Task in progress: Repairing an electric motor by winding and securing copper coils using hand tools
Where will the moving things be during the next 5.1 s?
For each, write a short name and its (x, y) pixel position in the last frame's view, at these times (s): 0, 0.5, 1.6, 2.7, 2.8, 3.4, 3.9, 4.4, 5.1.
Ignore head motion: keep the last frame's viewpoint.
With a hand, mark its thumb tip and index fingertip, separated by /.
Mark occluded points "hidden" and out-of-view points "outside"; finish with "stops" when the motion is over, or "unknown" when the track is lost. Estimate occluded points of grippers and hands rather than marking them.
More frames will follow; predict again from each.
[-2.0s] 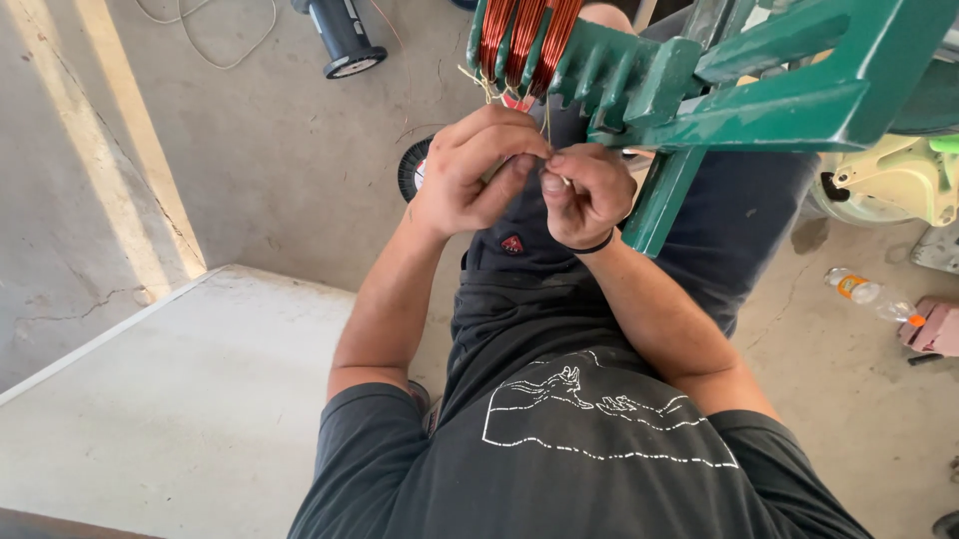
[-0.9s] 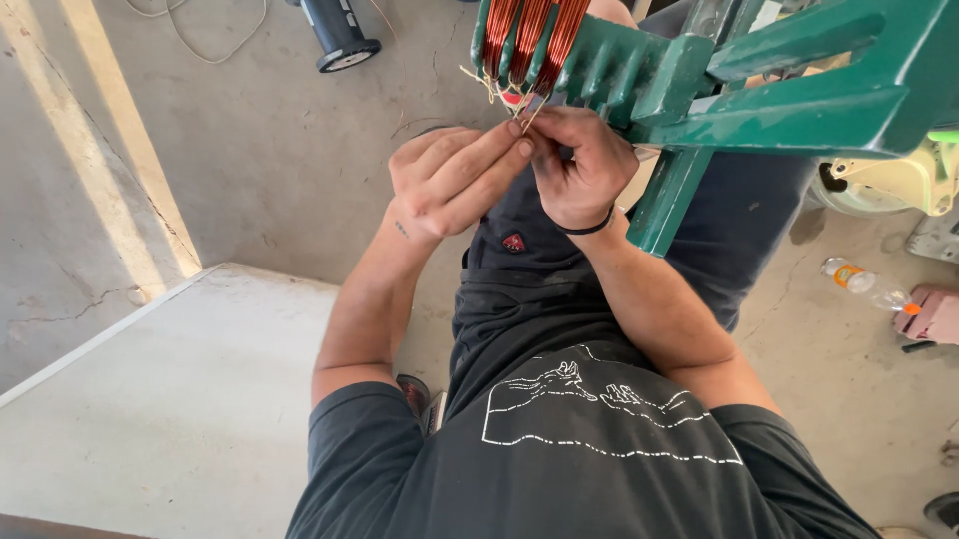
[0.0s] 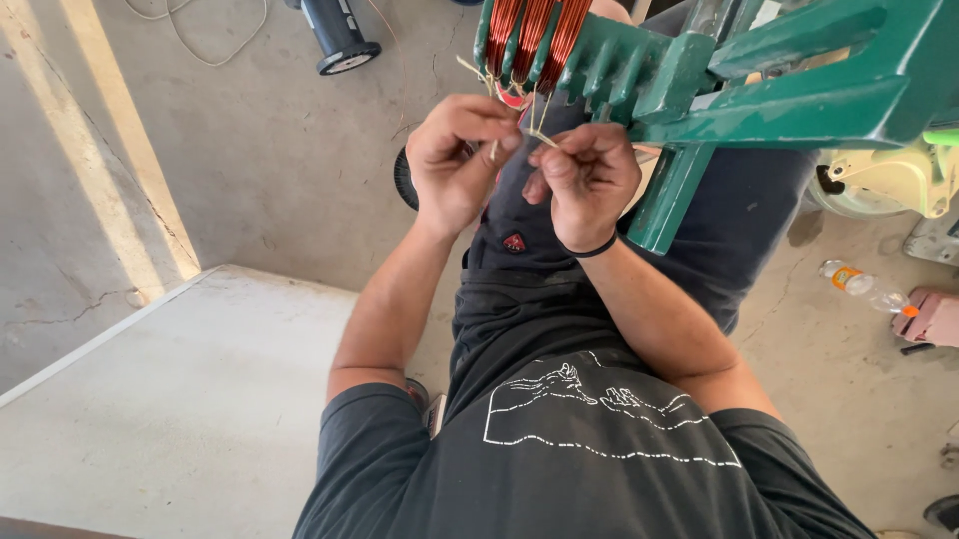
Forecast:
cream tying string ends: (530, 132) (533, 97) (540, 127) (523, 107) (523, 107) (534, 123) (527, 95) (493, 97) (498, 116)
left hand: (518, 138)/(509, 136) (482, 130)/(477, 135) (528, 162)/(543, 144) (505, 166)/(519, 158) (501, 168)/(518, 159) (504, 169)/(529, 161) (489, 94)/(478, 100) (454, 110)/(431, 81) (493, 144)/(508, 125)
right hand: (554, 156)/(569, 150) (608, 126)/(593, 108) (534, 176)/(552, 167) (537, 117)/(525, 112) (530, 116)/(526, 115) (536, 155)/(548, 153) (583, 134)/(591, 128) (512, 150)/(517, 152) (556, 173)/(553, 164)

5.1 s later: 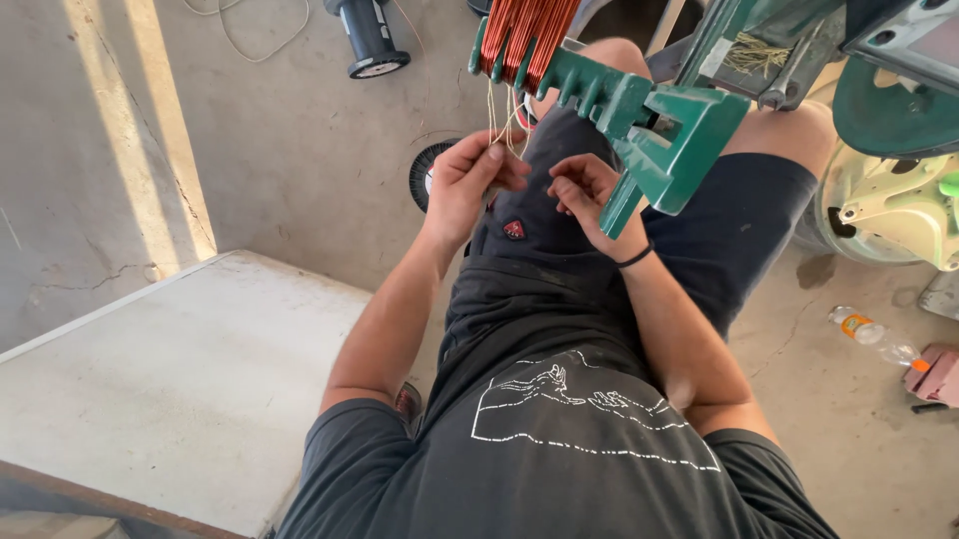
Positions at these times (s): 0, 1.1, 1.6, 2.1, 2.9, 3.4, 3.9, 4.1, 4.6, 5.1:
red and blue side cutters: hidden hidden hidden (582, 234) (553, 141) (559, 141) (557, 140) (556, 140) (556, 138) (541, 139)
cream tying string ends: (505, 123) hidden (495, 101) (493, 108) (497, 114) (495, 113) (496, 113) (495, 114) (493, 113) (486, 110)
left hand: (498, 148)/(513, 131) (455, 89)/(459, 62) (509, 125)/(495, 91) (486, 123)/(507, 155) (489, 126)/(502, 171) (490, 125)/(500, 170) (490, 126)/(505, 169) (490, 128)/(505, 170) (488, 127)/(503, 170) (475, 122)/(492, 164)
right hand: (558, 182)/(555, 174) outside (818, 162)/(820, 126) (590, 254)/(577, 218) (543, 188)/(527, 167) (555, 176)/(545, 158) (559, 165)/(533, 144) (560, 162)/(540, 142) (554, 158)/(540, 141) (525, 171)/(505, 140)

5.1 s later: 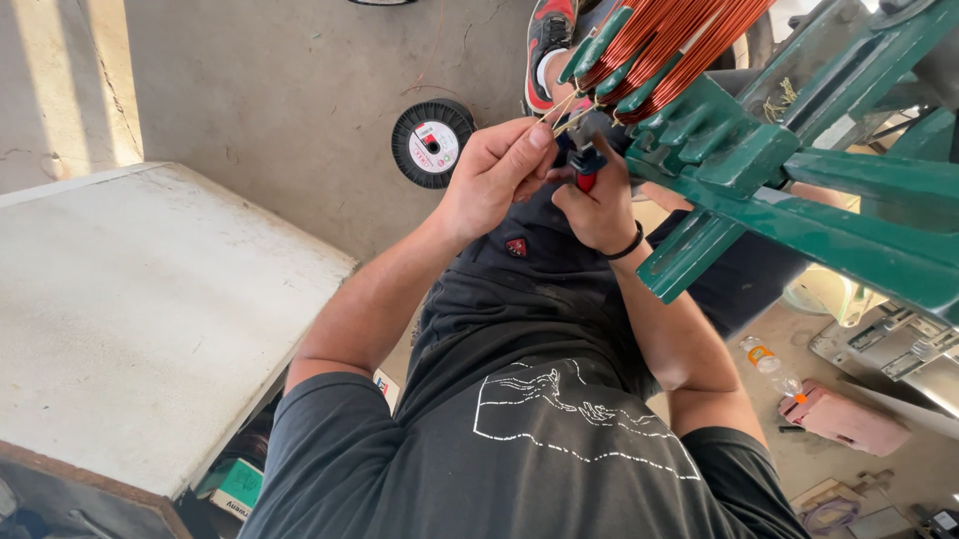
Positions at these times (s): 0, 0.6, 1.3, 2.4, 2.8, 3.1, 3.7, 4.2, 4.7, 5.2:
green winding form with copper coils: (746, 159) (746, 159) (746, 159) (746, 159) (746, 159) (746, 159) (746, 159) (720, 98) (813, 117) (797, 84)
red and blue side cutters: (587, 153) (586, 146) (571, 140) (644, 324) (665, 327) (680, 318) (657, 292) (655, 283) (648, 291) (650, 293)
cream tying string ends: (557, 117) (555, 117) (546, 117) (702, 245) hidden hidden hidden hidden hidden hidden
left hand: (543, 127)/(546, 176) (542, 130)/(545, 176) (528, 121)/(532, 173) (685, 253)/(674, 250) (783, 155)/(815, 110) (663, 206)/(683, 225) (597, 102)/(607, 100) (647, 212)/(651, 164) (650, 77)/outside (568, 123)/(579, 97)
right hand: (560, 181)/(551, 144) (570, 172)/(563, 146) (548, 170)/(537, 111) (645, 357)/(626, 342) (654, 360)/(641, 322) (662, 346)/(650, 329) (641, 317)/(633, 305) (639, 307)/(631, 296) (636, 298)/(621, 278) (636, 295)/(624, 281)

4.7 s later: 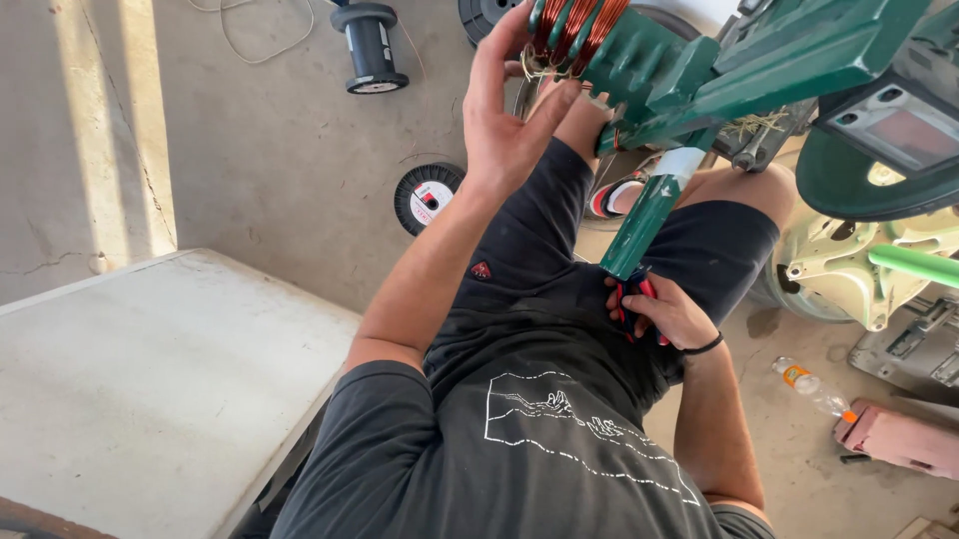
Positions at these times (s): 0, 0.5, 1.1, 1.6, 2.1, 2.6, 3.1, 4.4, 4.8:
green winding form with copper coils: (682, 78) (682, 56) stops
red and blue side cutters: (635, 292) (638, 293) (618, 268) (580, 204) (563, 127) (569, 118) (565, 114) (540, 114) (542, 107)
cream tying string ends: (536, 78) (536, 78) (529, 80) (531, 80) (528, 83) (525, 75) (522, 76) (507, 76) (503, 76)
left hand: (571, 84)/(524, 12) (519, 137)/(524, 113) (537, 89)/(506, 29) (521, 95)/(531, 126) (508, 93)/(524, 130) (510, 90)/(524, 127) (507, 89)/(520, 127) (487, 82)/(496, 123) (486, 82)/(495, 123)
right hand: (624, 299)/(609, 284) (624, 296)/(612, 286) (603, 285)/(597, 278) (570, 234)/(562, 208) (557, 162)/(540, 119) (554, 149)/(533, 125) (551, 143)/(532, 124) (528, 157)/(511, 143) (533, 142)/(525, 130)

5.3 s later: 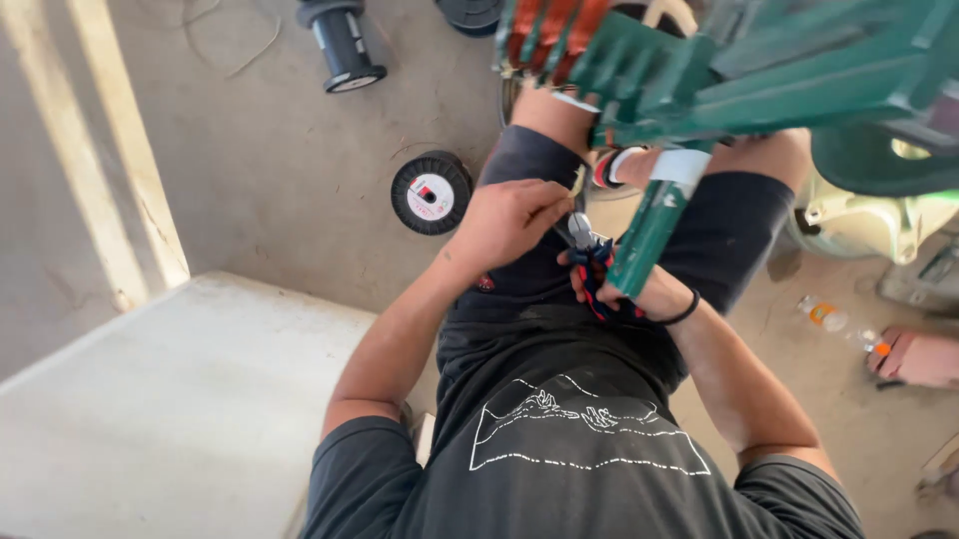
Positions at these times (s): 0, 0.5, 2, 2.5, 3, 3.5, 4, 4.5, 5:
green winding form with copper coils: (682, 82) (682, 82) (695, 22) (714, 68) stops
red and blue side cutters: (590, 258) (637, 306) hidden hidden hidden hidden hidden hidden hidden
copper wire leads: hidden hidden hidden (649, 159) (650, 159) (657, 156) (669, 190) (645, 125) (595, 125)
left hand: (568, 203)/(566, 205) (701, 115)/(712, 70) (642, 175)/(631, 79) (645, 205)/(619, 167) (597, 150)/(634, 125) (627, 113)/(636, 121) (695, 248)/(695, 251) (616, 93)/(635, 76) (610, 118)/(607, 108)
right hand: (592, 297)/(570, 284) (638, 348)/(612, 308) outside (648, 230)/(648, 220) (688, 144)/(694, 125) (688, 145)/(681, 140) (682, 176)/(696, 164) (713, 219)/(668, 190) (601, 174)/(600, 163)

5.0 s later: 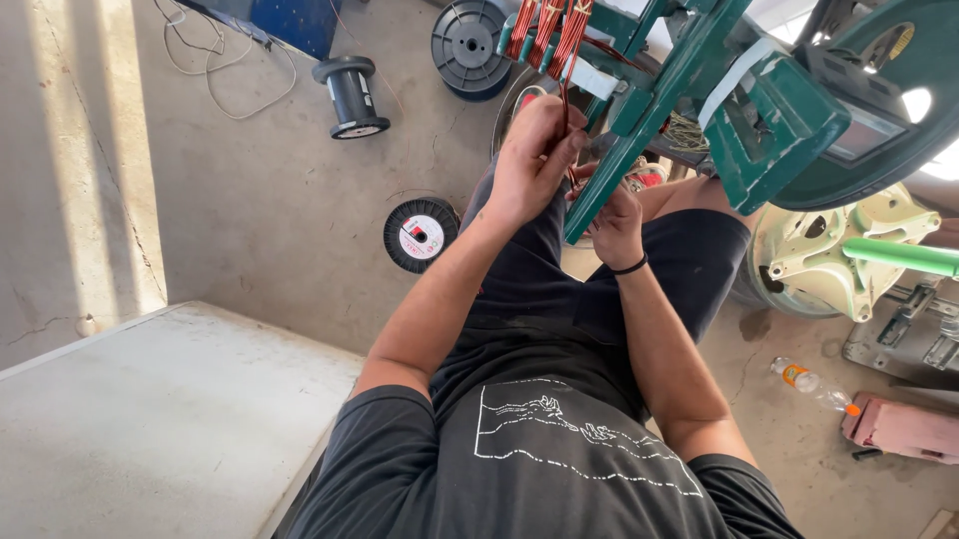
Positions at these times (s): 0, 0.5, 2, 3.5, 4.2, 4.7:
copper wire leads: (571, 150) (564, 171) (528, 177) (543, 185) (547, 191) (561, 210)
left hand: (581, 132)/(579, 127) (561, 155)/(571, 152) (523, 200)/(538, 193) (528, 237)/(543, 244) (516, 295)/(523, 324) (505, 269)/(523, 243)
right hand: (578, 200)/(576, 187) (585, 204)/(572, 191) (545, 126)/(516, 119) (538, 154)/(518, 145) (553, 205)/(530, 245) (571, 255)/(567, 295)

